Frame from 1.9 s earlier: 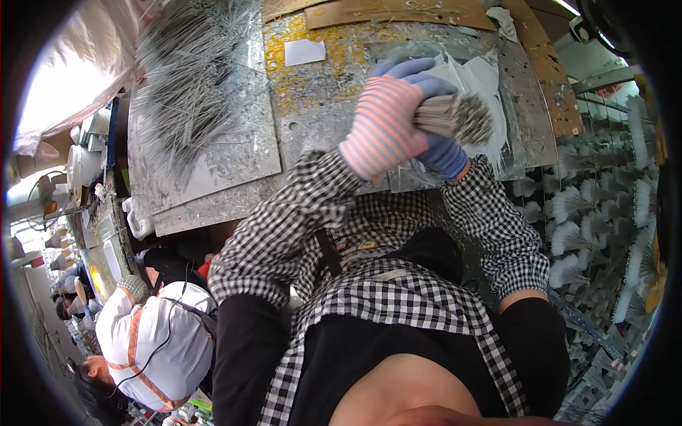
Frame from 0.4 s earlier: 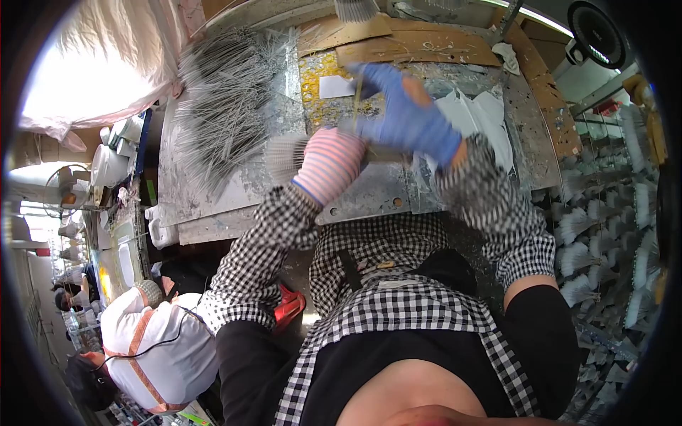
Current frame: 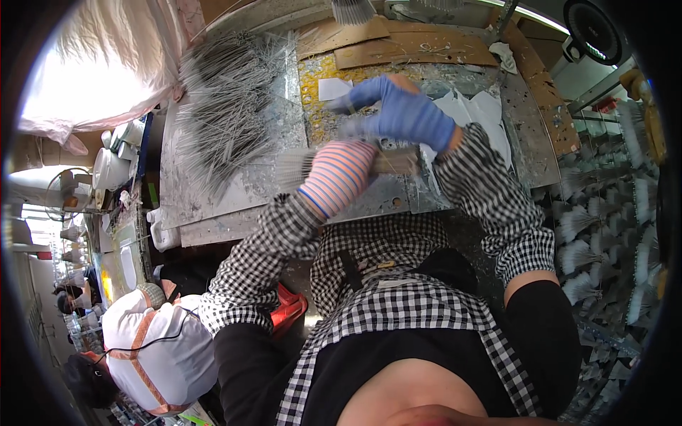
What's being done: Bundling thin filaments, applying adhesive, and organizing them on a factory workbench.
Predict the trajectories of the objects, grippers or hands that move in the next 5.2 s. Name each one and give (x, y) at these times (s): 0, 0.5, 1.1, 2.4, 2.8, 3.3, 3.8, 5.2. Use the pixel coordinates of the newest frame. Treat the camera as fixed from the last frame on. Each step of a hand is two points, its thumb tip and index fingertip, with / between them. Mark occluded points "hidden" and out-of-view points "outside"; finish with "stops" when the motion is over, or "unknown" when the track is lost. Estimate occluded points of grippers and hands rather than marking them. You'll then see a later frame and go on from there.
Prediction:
grey filament bundle with yellow band: (346, 164) (359, 134) (350, 148) (337, 159) (376, 182) (346, 130) (356, 130) (385, 118)
yellow rubber band: hidden hidden hidden hidden hidden (319, 88) (333, 82) hidden
left hand: (375, 167)/(373, 150) (391, 162)/(385, 133) (348, 157)/(366, 150) (311, 169)/(326, 145) (341, 168)/(379, 149) (369, 145)/(365, 120) (364, 139)/(369, 120) (392, 106)/(392, 90)
right hand: (346, 121)/(339, 89) (346, 128)/(333, 100) (466, 146)/(464, 132) (439, 160)/(436, 150) (450, 148)/(445, 138) (404, 176)/(397, 165) (396, 173)/(397, 162) (404, 156)/(410, 138)

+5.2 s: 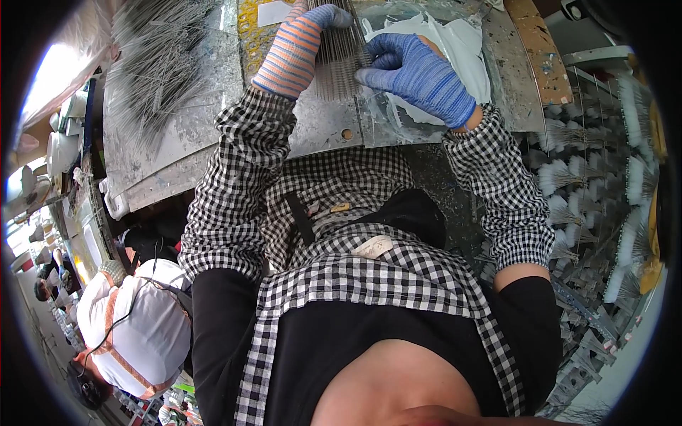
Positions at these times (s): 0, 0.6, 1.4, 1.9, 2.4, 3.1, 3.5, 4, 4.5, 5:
grey filament bundle with yellow band: (336, 32) (369, 27) (431, 44) (460, 57) (456, 56) (449, 56) (431, 58) (431, 61) (410, 38) (260, 73)
yellow rubber band: hidden hidden hidden (467, 58) (469, 59) (471, 60) (463, 72) (465, 76) (441, 32) (219, 36)
left hand: (344, 15)/outside outside (437, 40)/(451, 9) (432, 54)/(447, 33) (442, 42)/(454, 12) (436, 50)/(451, 28) (429, 57)/(443, 45) (429, 61)/(443, 49) (429, 52)/(421, 19) (259, 47)/(275, 45)
right hand: (360, 78)/(370, 57) (390, 62)/(390, 47) (413, 62)/(415, 39) (408, 67)/(411, 44) (414, 63)/(418, 48) (428, 63)/(426, 46) (425, 66)/(424, 59) (414, 71)/(419, 63) (430, 64)/(435, 55) outside

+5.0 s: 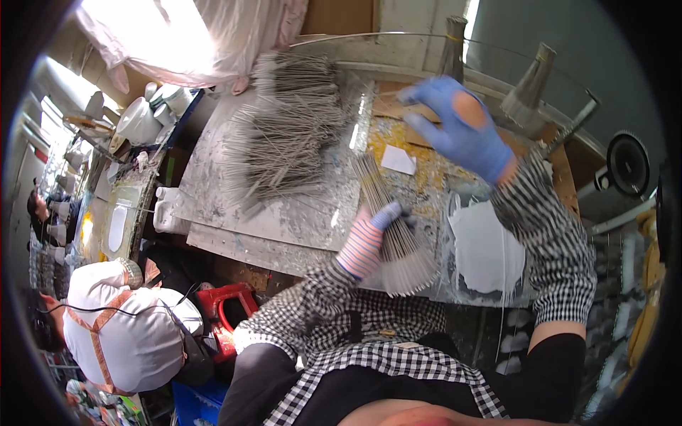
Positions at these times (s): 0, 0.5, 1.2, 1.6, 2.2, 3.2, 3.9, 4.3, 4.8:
grey filament bundle with yellow band: (388, 222) (294, 101) (308, 113) (319, 106) (392, 77) hidden hidden hidden hidden
yellow rubber band: (370, 178) (274, 67) (289, 73) (306, 68) (394, 43) hidden hidden hidden hidden
banded grey filament bundle: (453, 53) (453, 53) (453, 53) (453, 53) (519, 101) hidden hidden hidden hidden
left hand: (397, 205)/(402, 205) (310, 84)/(299, 76) (329, 92)/(311, 80) (337, 85)/(339, 89) (415, 74)/(403, 58) (382, 261)/(377, 238) (331, 373)/(327, 371) (326, 373)/(322, 372) (357, 373)/(358, 371)
right hand: (416, 116)/(412, 94) (381, 56)/(377, 50) (374, 63)/(364, 57) (377, 68)/(366, 45) (509, 56)/(507, 36) (451, 96)/(441, 73) (275, 254)/(252, 256) (277, 244)/(264, 247) (277, 246)/(267, 248)

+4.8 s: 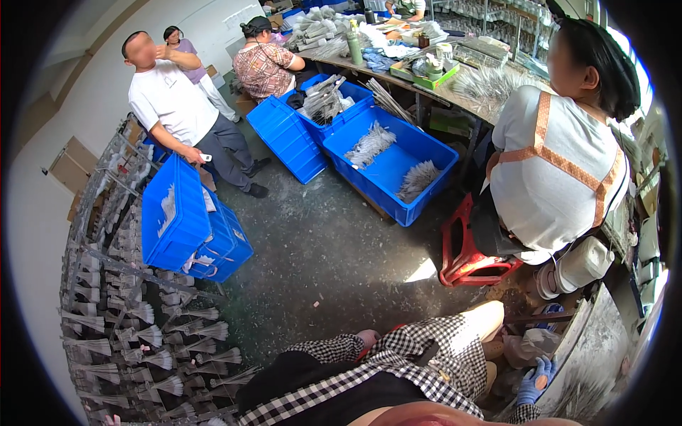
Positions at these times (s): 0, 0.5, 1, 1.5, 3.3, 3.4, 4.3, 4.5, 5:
left hand: (382, 343)/(380, 341) (392, 328)/(391, 326) (468, 328)/(461, 326) (470, 327)/(462, 329) (385, 321)/(376, 322) (381, 344)/(381, 341) (419, 378)/(416, 378) (421, 397)/(418, 396) (434, 386)/(431, 384)
right hand: (537, 371)/(540, 361) (534, 374)/(538, 367) (528, 366)/(532, 362) (531, 372)/(533, 369) (535, 376)/(536, 374) (535, 371)/(536, 368) (508, 403)/(522, 395) outside outside

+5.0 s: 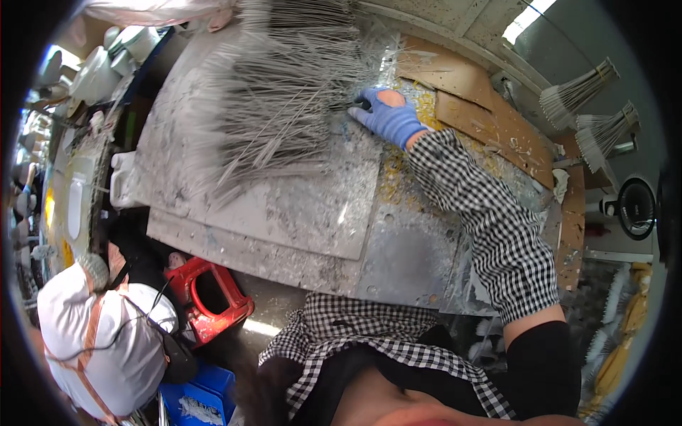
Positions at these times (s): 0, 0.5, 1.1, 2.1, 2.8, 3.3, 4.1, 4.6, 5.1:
loose bunch of grey filaments: hidden hidden hidden (267, 139) (265, 140) (259, 168) (293, 176) (295, 164) (284, 220)
left hand: (346, 283)/(346, 283) (319, 275)/(319, 273) (292, 297)/(287, 293) (266, 159)/(300, 95) (272, 158)/(280, 103) (283, 184)/(268, 137) (294, 170)/(290, 169) (315, 160)/(306, 154) (297, 207)/(299, 203)
right hand: (357, 110)/(366, 102) (366, 118)/(379, 114) (390, 144)/(389, 139) (349, 200)/(351, 186) (308, 251)/(303, 259) (345, 185)/(346, 167) (312, 130)/(287, 110) (291, 109)/(280, 108) (280, 148)/(278, 142)

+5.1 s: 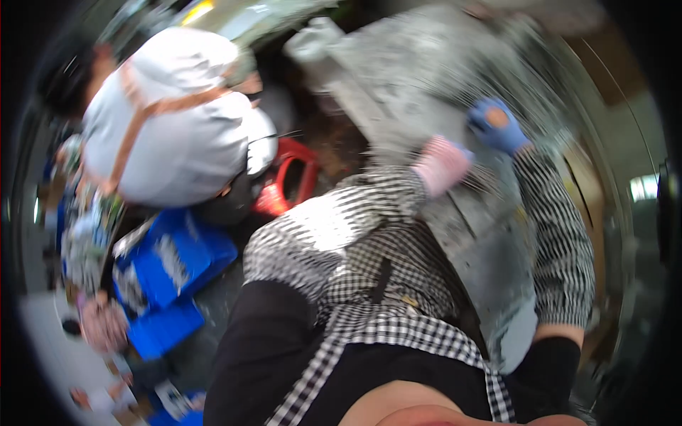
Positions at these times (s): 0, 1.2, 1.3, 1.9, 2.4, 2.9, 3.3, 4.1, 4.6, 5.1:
loose bunch of grey filaments: (442, 165) (334, 273) (327, 269) (295, 278) (293, 276) (301, 279) (302, 281) (297, 272) (304, 263) (301, 266)
left hand: (458, 165)/(457, 165) (347, 257)/(343, 238) (336, 251)/(321, 223) (289, 261)/(284, 238) (284, 253)/(286, 237) (289, 260)/(288, 236) (291, 260)/(283, 236) (276, 251)/(281, 248) (299, 237)/(298, 231) (292, 241)/(292, 239)
right hand: (474, 126)/(475, 121) (286, 231)/(270, 187) (263, 241)/(247, 233) (244, 258)/(244, 251) (243, 260)/(239, 261) (255, 274)/(259, 266) (244, 284)/(255, 275) (379, 103)/(371, 79) stops

